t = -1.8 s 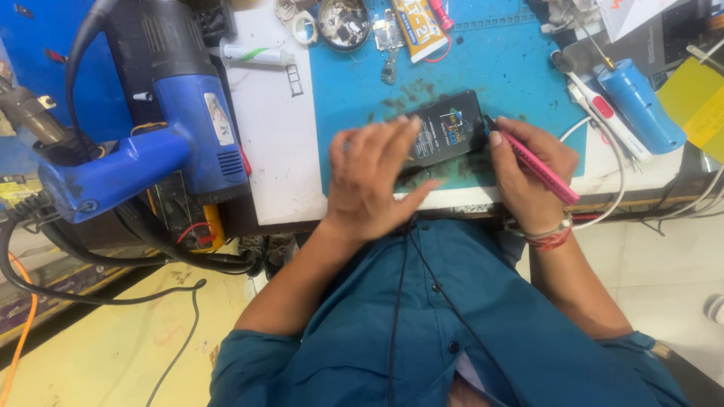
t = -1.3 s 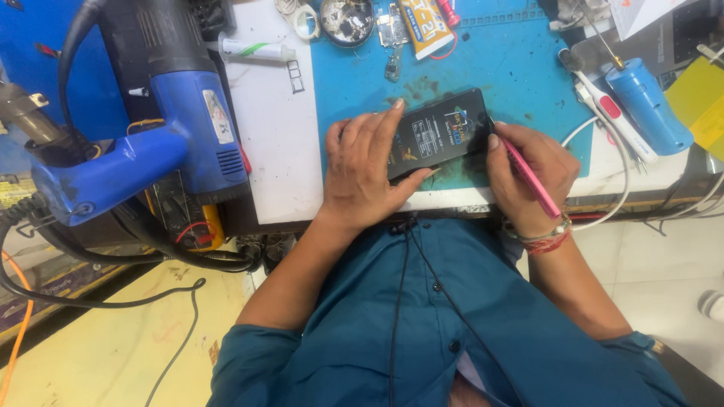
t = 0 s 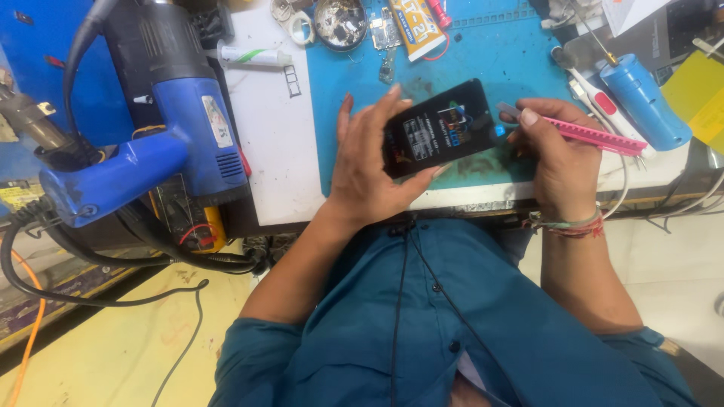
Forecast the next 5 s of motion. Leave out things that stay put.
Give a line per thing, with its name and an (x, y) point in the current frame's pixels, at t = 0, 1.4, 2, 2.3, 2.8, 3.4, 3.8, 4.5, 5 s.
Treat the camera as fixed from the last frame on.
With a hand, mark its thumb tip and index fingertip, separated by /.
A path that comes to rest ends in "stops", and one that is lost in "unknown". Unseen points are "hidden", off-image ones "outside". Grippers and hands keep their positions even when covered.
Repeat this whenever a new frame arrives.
pink utility knife: (577, 130) (528, 78) stops
phone screen with yellow backing: (436, 129) (296, 195) stops
black phone body: (438, 136) (393, 147) stops
yellow glue tube: (415, 23) (415, 23) (415, 23) (402, 11) (450, 157) (468, 172) (445, 196) (400, 152) (399, 150)
small black glue cap: hidden hidden hidden hidden (393, 142) (417, 157) (390, 189) hidden hidden
left hand: (435, 173)/(392, 88) (270, 235)/(253, 201) (278, 253)/(277, 234) (333, 272)/(325, 284) (337, 209)/(341, 156) (327, 181)/(337, 166) (324, 188)/(338, 185) (406, 210)/(399, 187) (408, 212)/(399, 181)
right hand: (529, 117)/(523, 107) (392, 228)/(389, 170) (387, 103)/(391, 85) (390, 34)/(407, 5) (459, 181)/(444, 161) (472, 201)/(465, 178) (454, 210)/(446, 191) (400, 166)/(401, 141) (398, 163)/(399, 141)

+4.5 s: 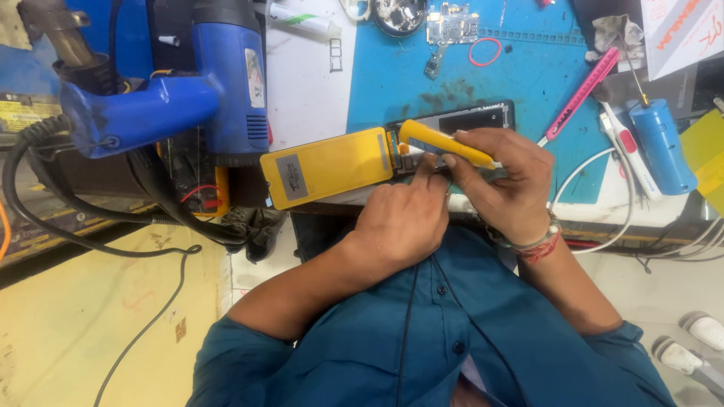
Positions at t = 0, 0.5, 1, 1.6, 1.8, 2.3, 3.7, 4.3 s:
yellow glue tube: (445, 144) (441, 141) (449, 139) (484, 138) (494, 139) (536, 139) (556, 171) (572, 191)
left hand: (438, 202)/(433, 179) (440, 205)/(435, 173) (441, 206)/(432, 185) (444, 210)/(428, 198) (445, 211)/(429, 199) stops
right hand: (451, 156)/(461, 132) (447, 154)/(457, 131) (453, 149)/(465, 130) (486, 145)/(502, 133) (497, 143)/(513, 135) (539, 144)/(555, 135) (556, 170)/(571, 168) (575, 193)/(589, 193)

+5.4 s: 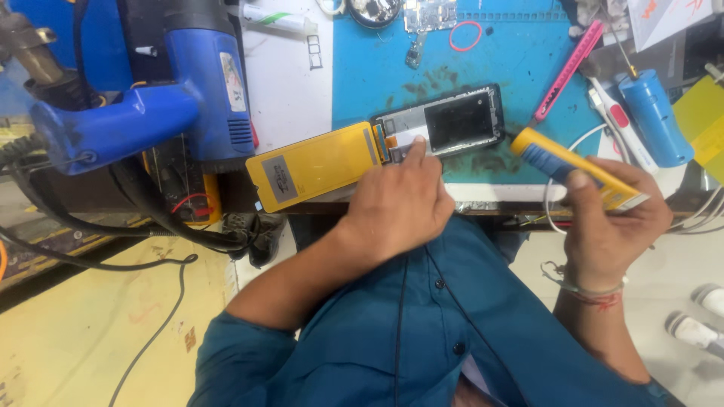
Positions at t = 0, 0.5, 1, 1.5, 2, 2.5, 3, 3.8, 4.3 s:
yellow glue tube: (575, 170) (522, 132) (441, 145) (436, 148) (452, 138) (482, 130) (530, 119) (601, 80) (511, 79)
small black glue cap: hidden (410, 54) (428, 41) stops
left hand: (441, 187)/(423, 178) (386, 82)/(396, 34) (366, 198)/(358, 160) (379, 195)/(368, 157) (392, 182)/(393, 145) (395, 184)/(392, 151) (398, 184)/(392, 149) (395, 184)/(391, 151) (357, 245)/(350, 243)
right hand: (581, 172)/(590, 166) (541, 134)/(537, 122) (442, 145)/(442, 129) (435, 148)/(436, 135) (449, 141)/(451, 129) (480, 133)/(481, 124) (526, 120)/(534, 114) (597, 76)/(598, 70) (502, 124)/(512, 73)

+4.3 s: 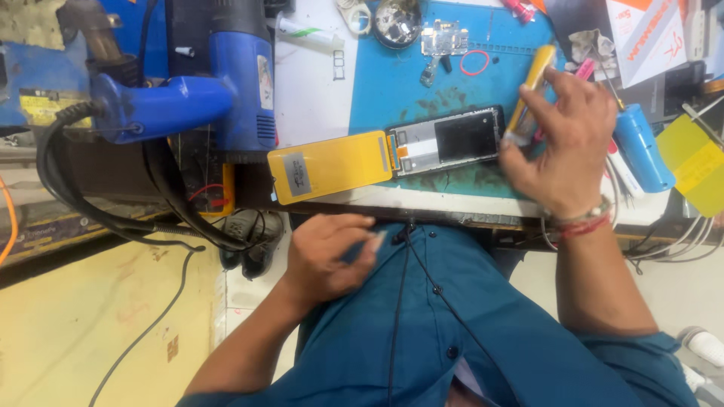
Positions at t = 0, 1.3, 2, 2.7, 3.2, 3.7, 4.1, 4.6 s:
phone screen with yellow backing: (330, 166) (473, 108) (474, 110) (473, 110) (467, 108) (462, 103) stops
yellow glue tube: (529, 95) (547, 74) (547, 74) (550, 85) (605, 75) (441, 140) (429, 141) (431, 142)
left hand: (375, 240)/(368, 237) (420, 186)/(411, 162) (432, 186)/(419, 145) (432, 189)/(421, 147) (429, 188)/(421, 146) (413, 184)/(381, 152) (411, 182)/(384, 154) (404, 178)/(376, 137)
right hand: (514, 138)/(527, 94) (487, 118)/(494, 106) (555, 109)/(572, 93) (544, 112)/(570, 95) (595, 105)/(614, 91) (453, 159)/(462, 144) (440, 160)/(451, 141) (444, 158)/(455, 141)

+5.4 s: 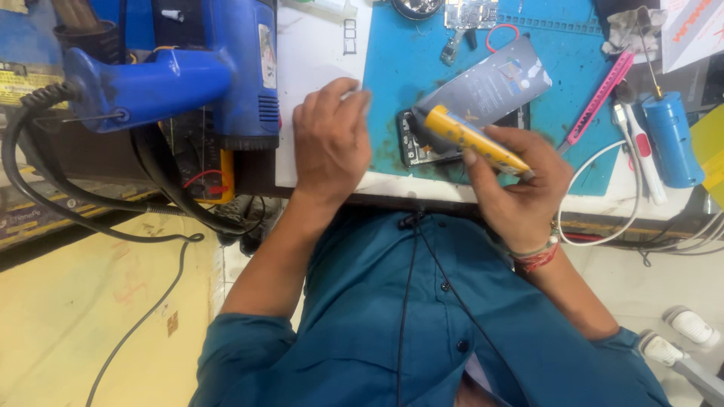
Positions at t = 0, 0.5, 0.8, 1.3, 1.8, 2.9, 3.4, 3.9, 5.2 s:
yellow glue tube: (475, 140) (458, 145) (455, 146) (457, 169) (467, 184) (365, 131) (374, 131) (375, 133) (380, 138)
small black glue cap: (472, 40) (472, 40) (472, 40) (472, 40) (472, 40) (486, 55) (441, 109) (445, 112) (456, 117)
left hand: (363, 109)/(367, 93) (355, 122)/(369, 90) (359, 120)/(372, 91) (356, 122)/(369, 91) (348, 127)/(367, 94) (388, 137)/(373, 88) (386, 141)/(391, 91) (388, 141)/(395, 93) (394, 150)/(405, 102)
right hand: (472, 151)/(490, 131) (455, 153)/(469, 135) (453, 155)/(466, 138) (458, 172)/(465, 157) (467, 190)/(475, 176) (467, 47)/(479, 48) (458, 116)/(457, 104) (460, 120)/(460, 108) (469, 121)/(472, 109)

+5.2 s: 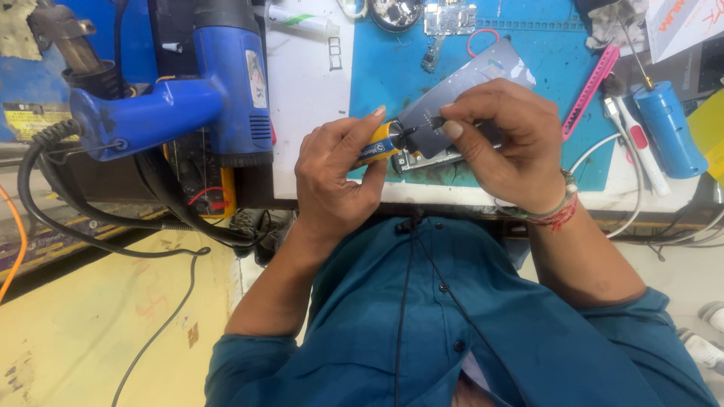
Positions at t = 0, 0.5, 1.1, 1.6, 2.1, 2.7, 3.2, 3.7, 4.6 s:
phone screen with yellow backing: (466, 93) (466, 93) (466, 93) (455, 121) (442, 127) (436, 137) (436, 137) (430, 139) (463, 150)
black phone body: (436, 156) (436, 156) (436, 156) (436, 156) (436, 156) (436, 156) (436, 149) (430, 152) (467, 157)
yellow glue tube: (368, 147) (367, 147) (381, 147) (338, 59) (319, 80) stops
small black glue cap: (438, 121) (433, 130) (416, 135) (364, 36) (371, 46) stops
left hand: (381, 157)/(383, 111) (378, 158)/(382, 110) (382, 156)/(397, 114) (361, 99)/(336, 52) (378, 184)/(369, 158) (394, 188)/(391, 164) (414, 190)/(403, 149) (409, 187)/(400, 149) (419, 153)/(428, 137)
right hand: (448, 124)/(450, 112) (453, 135)/(447, 124) (421, 131)/(430, 138) (462, 158)/(433, 96) (466, 155)/(433, 123) (447, 174)/(420, 135) (449, 171)/(421, 136) (444, 172)/(418, 131) (437, 174)/(455, 112)

